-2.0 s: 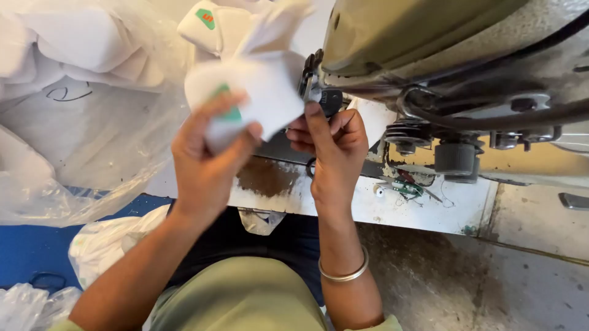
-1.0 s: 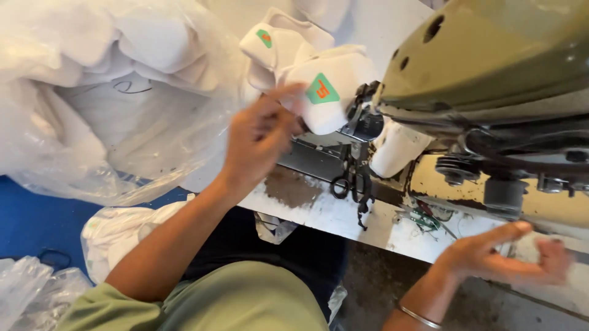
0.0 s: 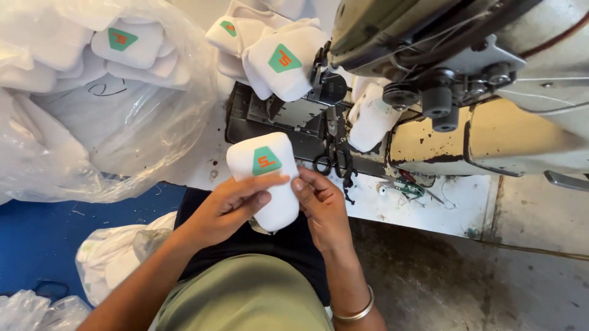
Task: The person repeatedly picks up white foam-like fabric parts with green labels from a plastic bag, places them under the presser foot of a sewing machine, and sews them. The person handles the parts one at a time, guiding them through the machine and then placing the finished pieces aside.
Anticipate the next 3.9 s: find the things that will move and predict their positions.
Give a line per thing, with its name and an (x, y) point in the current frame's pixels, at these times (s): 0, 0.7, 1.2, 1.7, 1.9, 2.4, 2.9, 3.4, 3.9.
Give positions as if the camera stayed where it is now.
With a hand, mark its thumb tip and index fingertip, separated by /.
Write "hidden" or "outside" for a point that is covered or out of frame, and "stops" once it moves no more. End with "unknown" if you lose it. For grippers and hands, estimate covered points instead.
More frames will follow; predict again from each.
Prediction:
white padded fabric piece with green label: (265, 180) (287, 88) (289, 66) (292, 48) (295, 39) (261, 51) (276, 78) (281, 39) (280, 47)
white padded fabric piece with green label: (127, 43) (127, 43) (127, 43) (127, 43) (127, 43) (127, 43) (127, 43) (127, 43) (114, 34)
left hand: (265, 198)/(280, 174) (322, 122)/(311, 61) (308, 97)/(314, 40) (294, 73)/(319, 13) (288, 53)/(320, 5) (277, 65)/(264, 36) (293, 122)/(286, 90) (288, 43)/(285, 15) (120, 33)/(82, 9)
right hand: (299, 183)/(292, 170) (330, 87)/(339, 80) (505, 142)/(525, 151) (330, 73)/(337, 92) (319, 65)/(337, 85) (312, 70)/(331, 90) (315, 75)/(333, 90) (515, 119)/(554, 134) (470, 138)/(502, 142)

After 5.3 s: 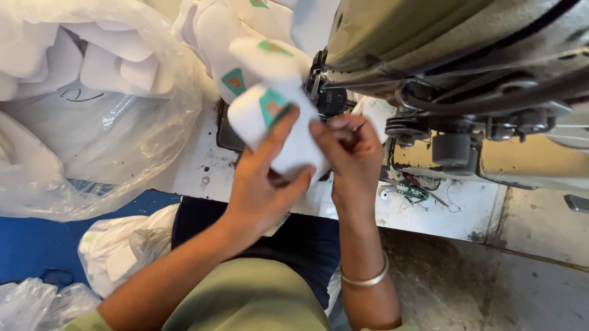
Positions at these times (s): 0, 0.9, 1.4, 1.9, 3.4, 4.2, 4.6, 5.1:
white padded fabric piece with green label: (278, 129) (273, 76) (268, 53) (248, 82) (277, 77) stops
white padded fabric piece with green label: hidden hidden hidden hidden (89, 70) (247, 217) (279, 179) (279, 102)
left hand: (312, 174)/(300, 115) (273, 121)/(291, 53) (271, 89)/(289, 28) (246, 102)/(225, 71) (108, 90)/(57, 64) (184, 232)/(183, 197) (299, 234)/(299, 187) (295, 149)/(294, 79)
right hand: (319, 129)/(333, 124) (369, 132)/(358, 130) (304, 97)/(324, 117) (313, 96)/(326, 118) (422, 181)/(426, 168) (271, 221)/(269, 206) (311, 187)/(309, 169) (475, 140)/(519, 161)

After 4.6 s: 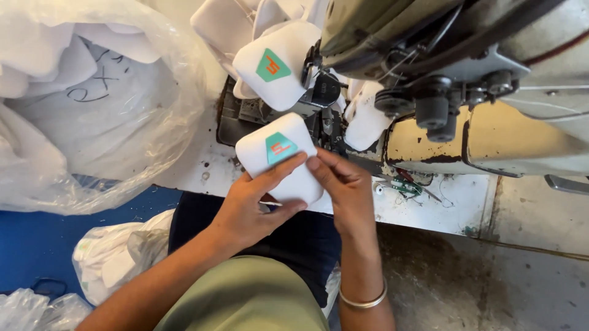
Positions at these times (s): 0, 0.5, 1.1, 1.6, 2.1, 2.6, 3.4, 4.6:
white padded fabric piece with green label: (281, 160) (281, 88) (284, 73) (270, 52) (256, 68) (271, 75) (283, 71) (283, 71)
white padded fabric piece with green label: hidden hidden hidden hidden hidden hidden (108, 37) (291, 181)
left hand: (301, 207)/(302, 160) (298, 125)/(298, 60) (288, 105)/(307, 40) (276, 89)/(293, 29) (247, 72)/(231, 43) (285, 109)/(277, 78) (111, 51)/(113, 38) (301, 222)/(308, 176)
right hand: (312, 165)/(310, 149) (466, 117)/(506, 134) (340, 105)/(344, 113) (310, 84)/(326, 105) (316, 82)/(332, 103) (317, 102)/(336, 106) (430, 150)/(445, 160) (320, 186)/(315, 168)

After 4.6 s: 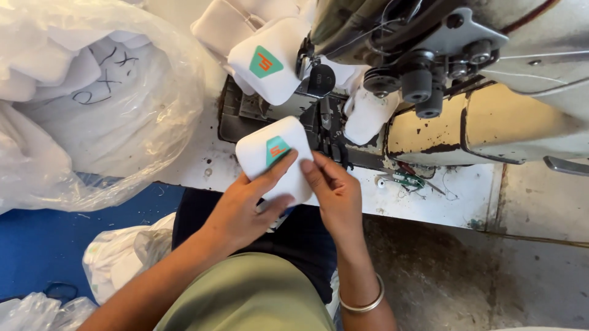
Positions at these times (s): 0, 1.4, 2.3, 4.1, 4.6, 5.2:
white padded fabric piece with green label: (278, 163) (280, 45) (258, 85) (282, 52) stops
white padded fabric piece with green label: hidden hidden hidden hidden (95, 125) (241, 206)
clear plastic bag of white fabric pieces: (99, 106) (99, 106) (99, 106) (111, 103) (90, 88) (90, 88)
left hand: (288, 203)/(294, 157) (265, 60)/(297, 10) (272, 113)/(267, 89) unknown
right hand: (307, 167)/(302, 152) (300, 67)/(318, 84) (293, 74)/(314, 89) (169, 154)/(194, 110) (191, 174)/(199, 152) (264, 199)/(249, 188)

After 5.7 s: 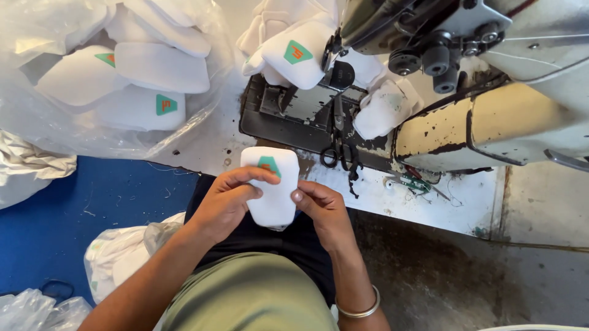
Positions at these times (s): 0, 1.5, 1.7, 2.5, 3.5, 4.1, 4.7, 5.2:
white padded fabric piece with green label: (271, 187) (296, 61) (295, 52) (301, 18) (288, 51) (293, 44) stops
white padded fabric piece with green label: (161, 67) (161, 67) (161, 67) (161, 67) (161, 67) (161, 67) (243, 134) (287, 136)
left hand: (260, 193)/(272, 181) (319, 73)/(315, 15) (315, 67)/(319, 10) (306, 21)/outside (307, 67)/(304, 37) (229, 34)/(223, 5) (206, 100)/(221, 94) (306, 160)/(314, 119)
right hand: (300, 191)/(290, 183) (389, 66)/(425, 56) unknown

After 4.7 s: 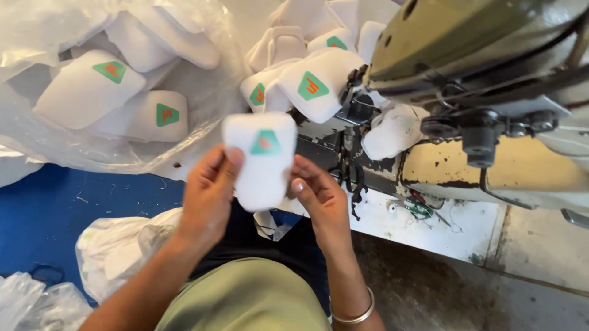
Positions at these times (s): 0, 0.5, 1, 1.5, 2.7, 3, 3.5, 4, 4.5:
white padded fabric piece with green label: (260, 160) (311, 170) (331, 107) (328, 86) (315, 97) (326, 87) (327, 69) (328, 82) (328, 82)
white padded fabric piece with green label: (88, 89) (88, 89) (88, 89) (88, 89) (88, 89) (88, 89) (88, 89) (120, 75) (283, 185)
left hand: (232, 150)/(247, 139) (328, 215)/(341, 176) (362, 147)/(357, 90) (344, 132)/(353, 76) (317, 126)/(313, 102) (340, 126)/(337, 96) (301, 99)/(307, 73) (154, 95)/(111, 59) (291, 184)/(264, 138)
right hand: (300, 182)/(301, 159) (347, 175)/(342, 159) (460, 147)/(488, 147) (551, 179)/(559, 189) (366, 104)/(377, 122) (368, 116)/(382, 124) (516, 189)/(536, 200) (373, 169)/(389, 166) (318, 199)/(316, 187)

